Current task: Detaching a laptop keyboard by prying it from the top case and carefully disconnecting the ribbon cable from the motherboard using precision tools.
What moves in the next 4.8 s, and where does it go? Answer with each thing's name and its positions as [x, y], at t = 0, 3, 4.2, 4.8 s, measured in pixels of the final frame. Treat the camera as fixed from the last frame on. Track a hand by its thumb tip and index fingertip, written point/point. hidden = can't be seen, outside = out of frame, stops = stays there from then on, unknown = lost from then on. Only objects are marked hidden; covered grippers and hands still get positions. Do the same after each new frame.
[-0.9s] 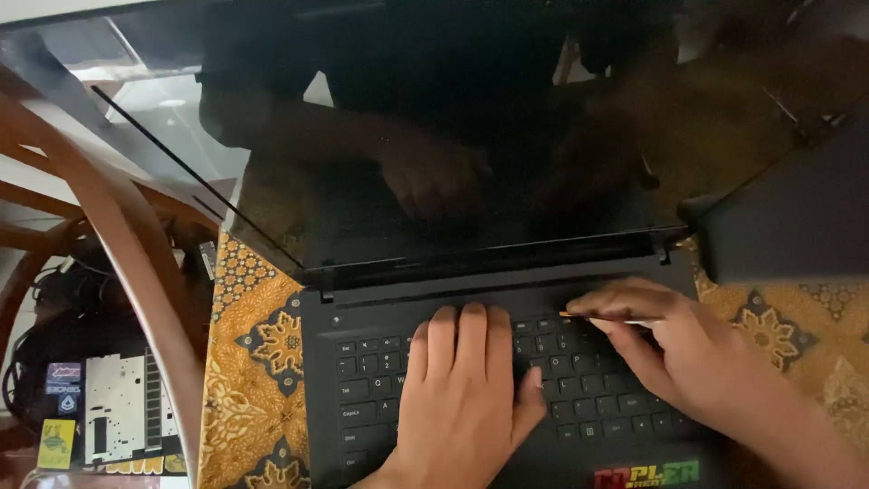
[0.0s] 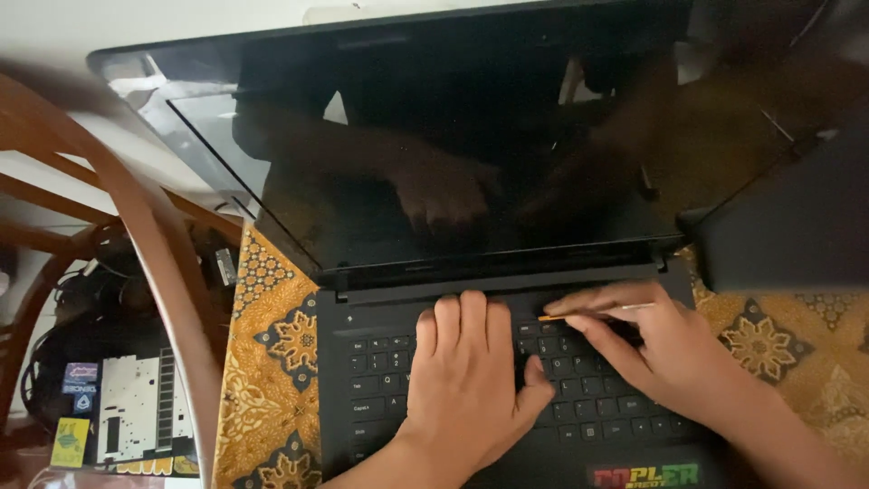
green precision screwdriver: [597, 311] [745, 386] stops
left hand: [537, 365]/[495, 333] [330, 386]/[341, 347] [384, 376]/[348, 359] [407, 411]/[371, 375]
right hand: [577, 322]/[554, 313] [746, 352]/[759, 320] [660, 350]/[676, 318] [640, 377]/[681, 345]

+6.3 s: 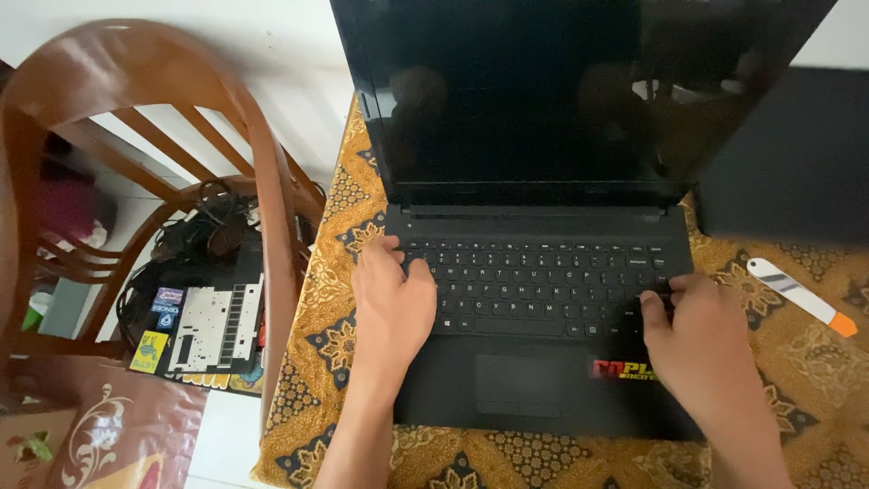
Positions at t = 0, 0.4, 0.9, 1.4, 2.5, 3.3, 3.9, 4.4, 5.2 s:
left hand: [412, 266]/[400, 246] [413, 272]/[401, 243] [409, 260]/[400, 236] [455, 253]/[434, 231] [460, 259]/[463, 234] [465, 258]/[461, 232] [467, 256]/[460, 236] [471, 255]/[456, 235] [481, 255]/[457, 236]
right hand: [648, 293]/[673, 288] [649, 299]/[671, 288] [657, 299]/[670, 290] [525, 256]/[524, 233] [479, 237]/[486, 243] [484, 235]/[499, 242] [518, 223]/[533, 239] [562, 220]/[581, 246] [687, 251]/[670, 250]

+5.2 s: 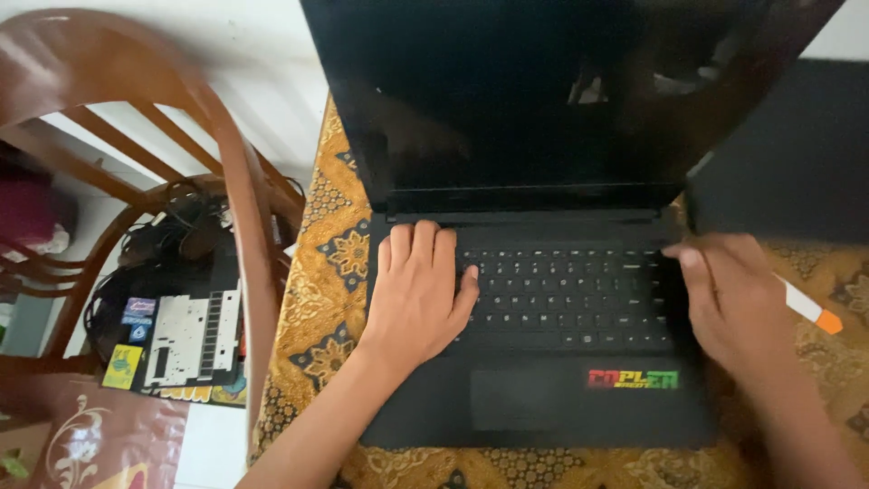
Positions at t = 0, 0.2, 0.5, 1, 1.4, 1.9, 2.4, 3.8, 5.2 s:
black laptop keyboard: [530, 297] [530, 297] [530, 297] [530, 297] [530, 297] [528, 296] [529, 297] [535, 258] [525, 248]
left hand: [474, 268]/[448, 248] [534, 274]/[495, 251] [630, 283]/[573, 241] [635, 267]/[580, 247] [633, 266]/[581, 250] [636, 269]/[596, 238] [479, 286]/[468, 241] [440, 304]/[441, 253] [513, 317]/[508, 314]
right hand: [683, 258]/[665, 254] [677, 276]/[668, 254] [687, 273]/[678, 253] [684, 270]/[680, 245] [684, 269]/[681, 246] [671, 273]/[659, 238] [669, 263]/[653, 244] [679, 232]/[649, 219] [535, 327]/[529, 319]

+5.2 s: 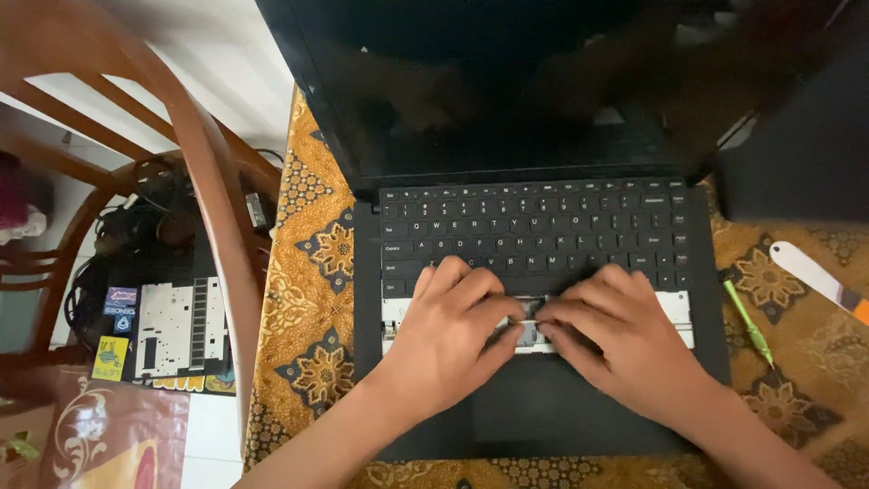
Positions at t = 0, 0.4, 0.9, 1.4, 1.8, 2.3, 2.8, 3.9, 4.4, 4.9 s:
left hand: [521, 323]/[516, 320] [515, 323]/[509, 324] [488, 321]/[520, 301] [482, 311]/[496, 309] [509, 344]/[517, 318] [508, 338]/[519, 311] [511, 342]/[518, 311] [504, 327]/[508, 315] [502, 320]/[505, 310] [485, 314]/[487, 305]
right hand: [545, 332]/[538, 323] [551, 331]/[544, 320] [560, 332]/[545, 308] [556, 327]/[550, 298] [547, 324]/[547, 310] [764, 315]/[771, 312] outside outside unknown

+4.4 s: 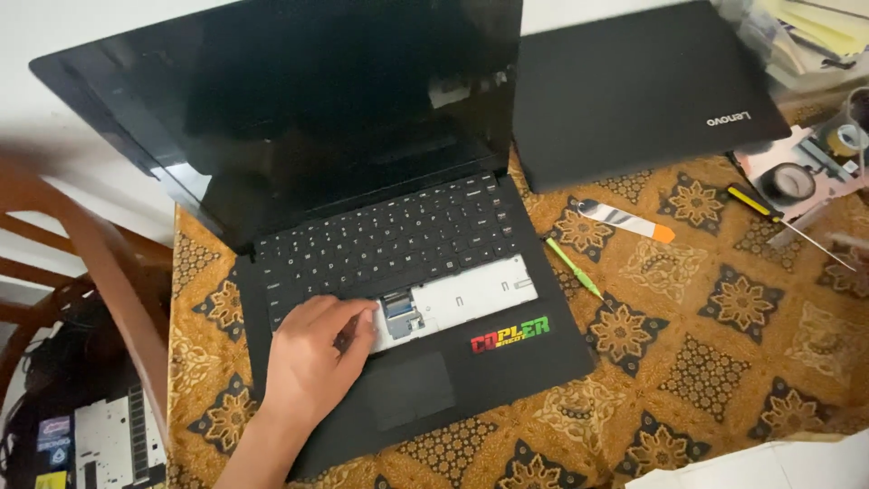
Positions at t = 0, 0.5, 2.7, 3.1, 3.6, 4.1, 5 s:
metal tweezers: hidden hidden hidden hidden hidden [579, 167] [544, 226]
left hand: [365, 315]/[372, 308] [361, 318]/[366, 311] [209, 256]/[168, 252] [169, 183]/[192, 191] [203, 206]/[226, 219] [182, 197]/[213, 228] [180, 202]/[194, 223]

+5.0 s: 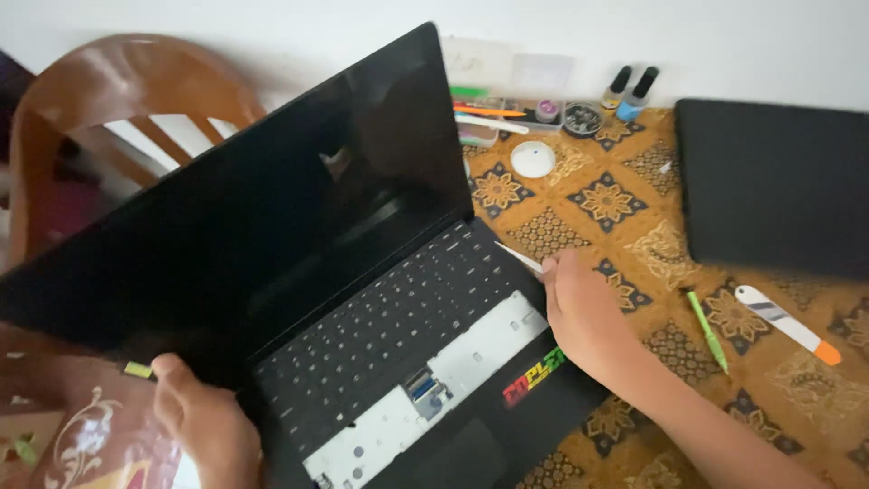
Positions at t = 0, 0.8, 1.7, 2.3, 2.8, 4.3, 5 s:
metal tweezers: [524, 259] [522, 257] [529, 262] [511, 305] [466, 347] [452, 350] [515, 332]
left hand: [156, 368]/[174, 377] [151, 369]/[184, 380] [160, 362]/[209, 340] [166, 361]/[210, 386] [324, 409]/[311, 398] [384, 411]/[385, 397] [403, 404]/[394, 426]
right hand: [543, 275]/[545, 279] [544, 256]/[545, 278] [557, 255]/[556, 273] [530, 281]/[539, 298] [488, 337]/[485, 336] [474, 349]/[471, 345] [528, 327]/[524, 322]

